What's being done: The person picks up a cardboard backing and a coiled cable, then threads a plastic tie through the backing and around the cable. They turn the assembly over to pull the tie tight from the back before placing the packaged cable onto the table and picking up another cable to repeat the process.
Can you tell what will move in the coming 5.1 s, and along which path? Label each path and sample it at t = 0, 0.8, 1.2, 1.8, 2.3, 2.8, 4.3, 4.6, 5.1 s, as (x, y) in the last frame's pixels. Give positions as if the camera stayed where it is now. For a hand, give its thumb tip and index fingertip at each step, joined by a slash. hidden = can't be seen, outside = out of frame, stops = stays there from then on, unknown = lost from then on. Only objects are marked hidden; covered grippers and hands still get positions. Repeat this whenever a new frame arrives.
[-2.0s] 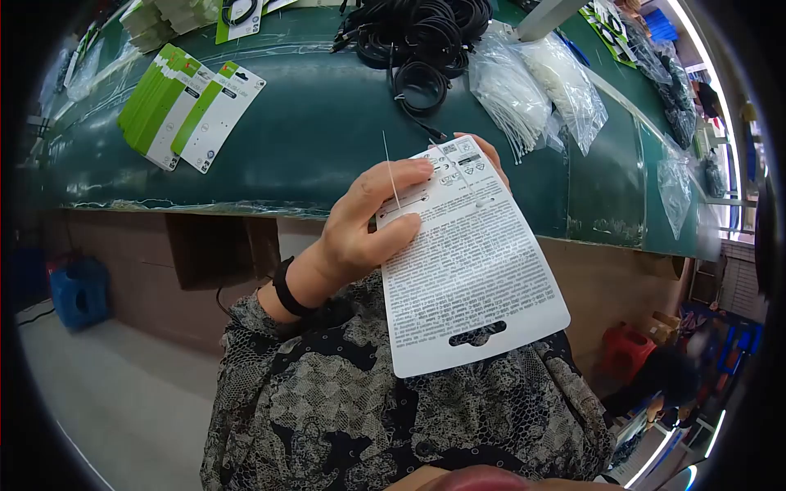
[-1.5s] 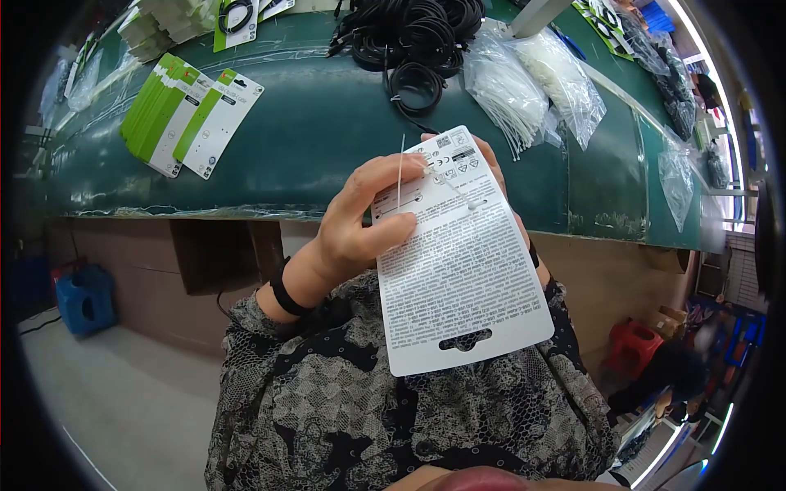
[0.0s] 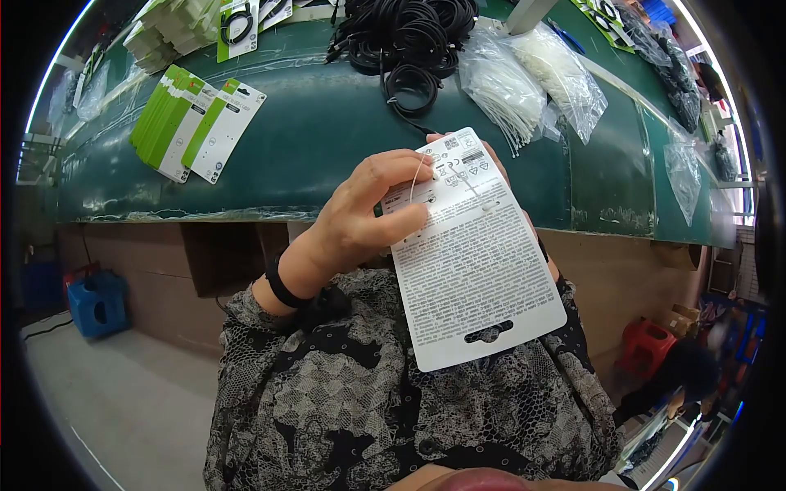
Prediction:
green and white cardboard backing: (469, 252) (473, 249) (472, 246) (466, 241) (451, 240) (449, 247) (456, 243) (463, 241) (450, 186)
white plastic zip tie: (438, 176) (439, 174) (447, 178) (444, 168) (445, 175) (444, 181) (417, 156) (414, 156) (407, 158)
left hand: (419, 218)/(419, 210) (426, 211)/(430, 200) (432, 215)/(458, 210) (437, 209)/(454, 190) (423, 207)/(423, 175) (411, 205)/(420, 172) (424, 208)/(413, 163) (430, 197)/(421, 151) (423, 176)/(406, 131)
right hand: (441, 197)/(430, 165) (460, 191)/(439, 165) (459, 196)/(438, 169) (448, 196)/(439, 159) (435, 190)/(437, 157) (435, 190)/(439, 164) (429, 171)/(428, 148) (451, 148)/(426, 148) (434, 180)/(430, 160)

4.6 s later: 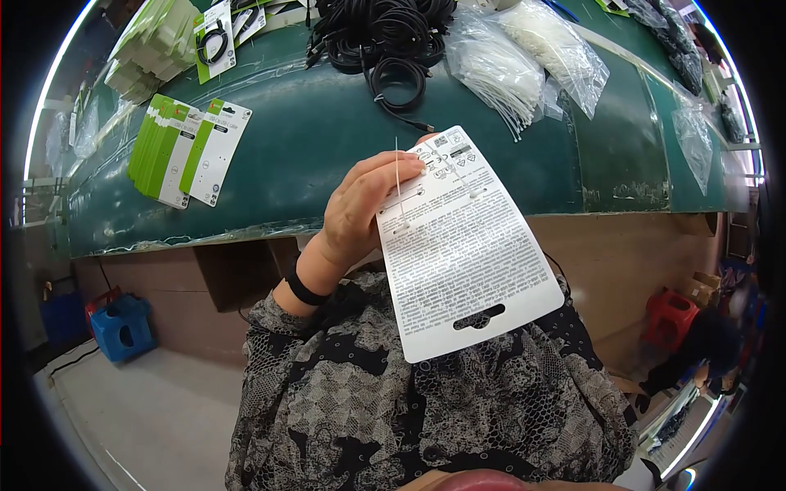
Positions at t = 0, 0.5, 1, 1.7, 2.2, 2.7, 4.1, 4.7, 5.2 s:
green and white cardboard backing: (464, 245) (445, 188) (352, 88) (360, 92) (362, 98) (371, 98) stops
coiled black USB cable: hidden hidden (369, 99) (379, 114) (380, 115) (387, 114) stops
white plastic zip tie: (400, 161) (394, 164) (389, 166) (388, 143) (411, 168) (410, 133) (402, 137) (394, 138) (395, 140)
left hand: (424, 202)/(401, 161) (413, 181)/(385, 139) (369, 133)/(351, 103) (373, 143)/(357, 112) (371, 135)/(359, 111) (383, 137)/(368, 113) (386, 140)/(359, 112) stops
right hand: (444, 143)/(417, 146) (428, 181)/(422, 161) (418, 162)/(406, 157) (418, 148)/(391, 137) (434, 171)/(415, 170) (418, 135)/(417, 128) (423, 148)/(415, 136) (418, 147)/(410, 137) (417, 151)/(410, 141)

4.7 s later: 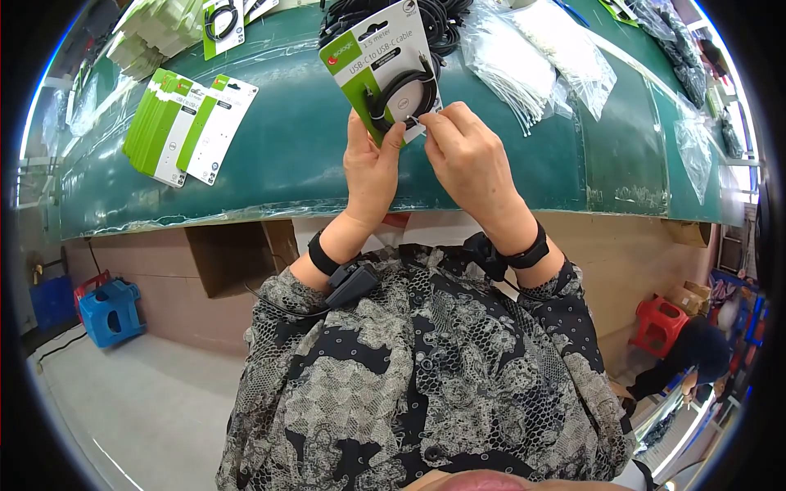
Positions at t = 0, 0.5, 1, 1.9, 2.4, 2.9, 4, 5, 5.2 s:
green and white cardboard backing: (386, 74) (389, 73) (389, 74) (388, 76) (391, 77) (390, 78) (385, 87) (364, 87) (353, 70)
coiled black USB cable: (403, 98) (406, 99) (406, 100) (405, 100) (404, 102) (404, 105) (397, 104) (383, 110) (373, 91)
white plastic zip tie: (411, 120) (412, 122) (412, 123) (408, 123) (408, 125) (408, 128) (420, 139) (414, 143) (400, 128)
right hand: (435, 132)/(428, 120) (434, 136)/(428, 124) (433, 136)/(428, 124) (427, 134)/(423, 126) (423, 132)/(424, 127) (423, 126)/(426, 125) (431, 134)/(424, 113) (420, 128)/(411, 99) (412, 116)/(399, 85)

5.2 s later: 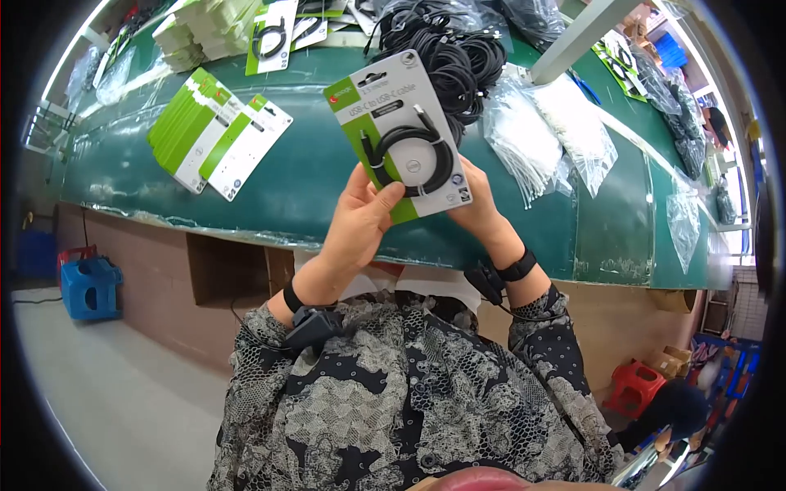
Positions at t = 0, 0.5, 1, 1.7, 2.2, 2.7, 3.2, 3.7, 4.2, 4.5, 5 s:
green and white cardboard backing: (399, 137) (401, 115) (393, 132) (394, 115) (395, 127) (155, 91) (294, 19) (317, 42) stops
coiled black USB cable: (411, 160) (401, 137) (395, 157) (396, 138) (399, 143) (161, 93) (297, 15) (322, 41) stops
white plastic zip tie: (421, 190) (410, 158) (402, 168) (400, 159) hidden hidden hidden hidden hidden hidden hidden
coiled black USB cable: hidden (440, 124) (440, 124) (440, 124) (440, 124) (440, 124) (440, 124) (432, 122) (437, 130) (453, 150) (447, 159)
left hand: (397, 184)/(390, 149) (390, 149)/(393, 123) (380, 157)/(391, 131) (383, 144)/(392, 117) (379, 162)/(386, 132) (155, 112)/(158, 96) (285, 26)/(292, 28) (340, 88)/(337, 80) (433, 160)/(443, 141) (420, 162)/(443, 158) (392, 156)/(418, 150)
right hand: (433, 181)/(427, 152) (425, 155)/(421, 128) (423, 161)/(425, 153) (419, 154)/(417, 147) (413, 157)/(404, 144) (417, 144)/(418, 142) (422, 143)/(423, 139) (428, 150)/(422, 129) (452, 154)/(449, 130) (489, 171)/(459, 157) (486, 177)/(456, 161)

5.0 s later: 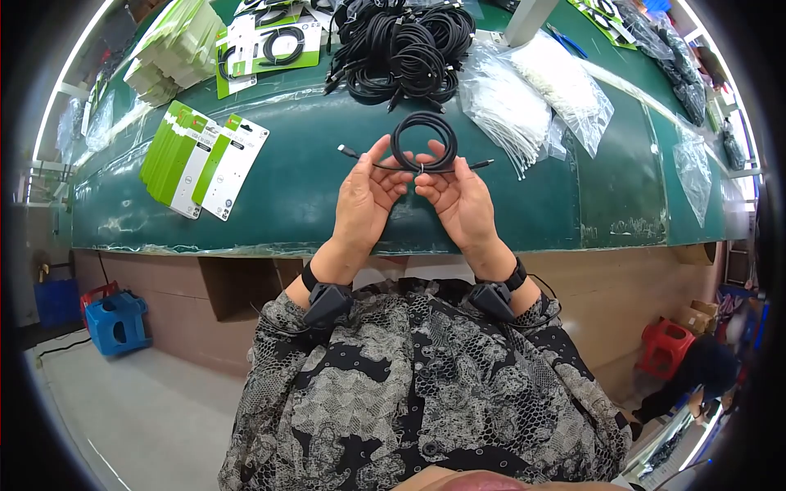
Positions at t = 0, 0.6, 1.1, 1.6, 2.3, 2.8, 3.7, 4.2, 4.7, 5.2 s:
coiled black USB cable: (424, 142) (399, 171) (390, 177) (388, 171) (399, 177) (395, 176) (407, 181) (395, 190) (396, 195) (395, 172)
left hand: (362, 151)/(391, 139) (383, 176)/(385, 180) (368, 168)/(380, 176) (359, 157)/(371, 178) (371, 164)/(382, 186) (372, 162)/(382, 182) (376, 185)/(397, 187) (403, 175)/(399, 165) (396, 185)/(399, 173) (232, 166)/(208, 154)
right hand: (465, 155)/(432, 144) (421, 173)/(408, 170) (411, 170)/(402, 157) (411, 165)/(395, 159) (429, 146)/(402, 158) (419, 154)/(399, 158) (427, 156)/(399, 162) (407, 165)/(393, 179) (408, 173)/(401, 193) (413, 155)/(407, 175)

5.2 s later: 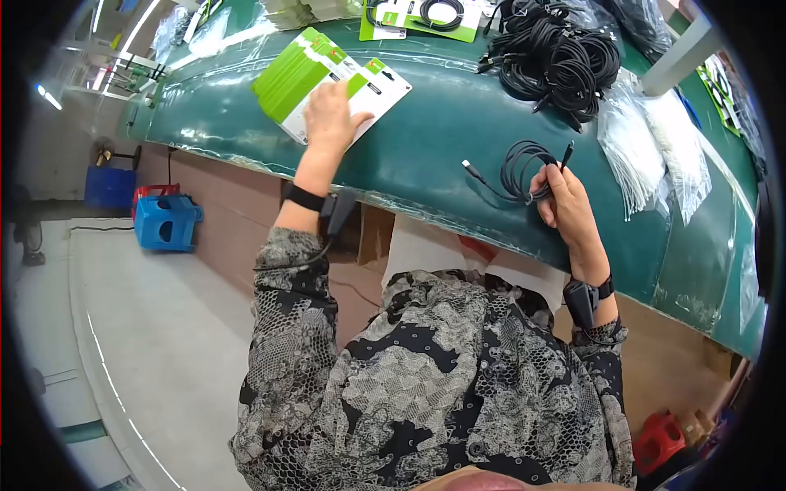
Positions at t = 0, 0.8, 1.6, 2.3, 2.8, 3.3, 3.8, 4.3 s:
coiled black USB cable: (528, 171) (530, 171) (527, 162) (545, 160) (532, 167) (508, 158) (524, 159) (533, 144)
green and white cardboard backing: (372, 96) (390, 136) (509, 155) (537, 144) (522, 149) (512, 158) (517, 159) (525, 141)
left hand: (365, 107)/(345, 87) (382, 139)/(352, 116) (469, 129)/(481, 120) (532, 227)/(532, 175) (517, 190)/(515, 177) (487, 156)/(494, 154) (490, 154)/(498, 151) (521, 180)/(517, 162)
right hand: (554, 162)/(541, 178) (557, 166)/(542, 177) (546, 166)/(540, 166) (566, 173)/(553, 169) (549, 176)/(536, 190) (524, 201)/(529, 227) (523, 218)/(526, 209) (524, 155)/(553, 134)

